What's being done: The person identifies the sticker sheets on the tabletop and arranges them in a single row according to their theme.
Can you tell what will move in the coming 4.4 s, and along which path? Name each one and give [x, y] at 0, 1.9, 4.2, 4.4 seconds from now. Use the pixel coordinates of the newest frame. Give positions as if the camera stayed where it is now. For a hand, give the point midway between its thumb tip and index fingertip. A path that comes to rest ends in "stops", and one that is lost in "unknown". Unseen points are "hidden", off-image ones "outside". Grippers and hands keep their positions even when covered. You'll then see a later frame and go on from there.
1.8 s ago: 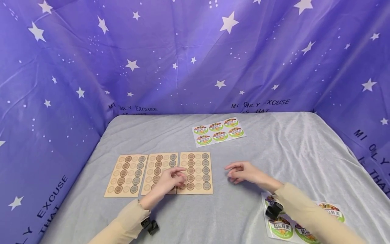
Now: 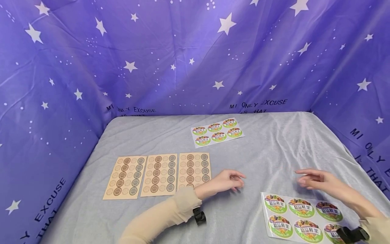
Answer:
white sheet of green oval fruit stickers: [305, 220] [306, 220] [301, 209] [299, 207]
left hand: [248, 183] [274, 196] [268, 190] [265, 187]
right hand: [306, 177] [335, 202] [336, 197] unknown

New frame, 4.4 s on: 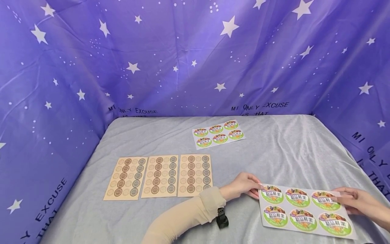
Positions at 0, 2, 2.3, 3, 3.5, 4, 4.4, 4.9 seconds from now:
white sheet of green oval fruit stickers: [300, 209] [264, 181] [259, 178] [250, 174] [246, 174] stops
left hand: [267, 189] [234, 167] [229, 164] [222, 161] [219, 161] [218, 161] [218, 161] [214, 157]

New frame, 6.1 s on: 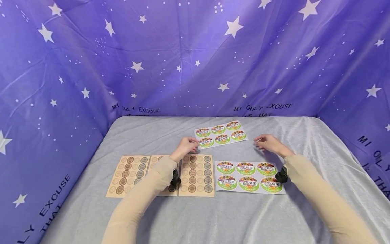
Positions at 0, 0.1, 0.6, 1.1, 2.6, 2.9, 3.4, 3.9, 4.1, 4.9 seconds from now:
white sheet of green oval fruit stickers: [221, 134] [221, 134] [221, 134] [221, 134] [221, 135] [221, 135] [221, 133] [222, 133] [223, 132] [229, 136]
left hand: [202, 144] [201, 143] [200, 138] [199, 136] [199, 137] [201, 137] [201, 136] [200, 136] [201, 136] [205, 138]
right hand: [259, 143] [257, 141] [249, 132] [246, 128] [246, 131] [247, 130] [249, 130] [250, 130] [251, 130] [262, 135]

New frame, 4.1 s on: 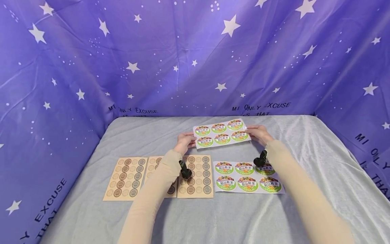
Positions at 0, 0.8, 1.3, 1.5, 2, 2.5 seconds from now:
white sheet of green oval fruit stickers: [221, 133] [227, 136] [236, 140] [239, 141] [249, 146] hidden
left hand: [199, 136] [203, 139] [210, 141] [213, 142] [221, 144] unknown
right hand: [249, 130] [260, 134] [268, 139] [275, 142] [286, 146] unknown

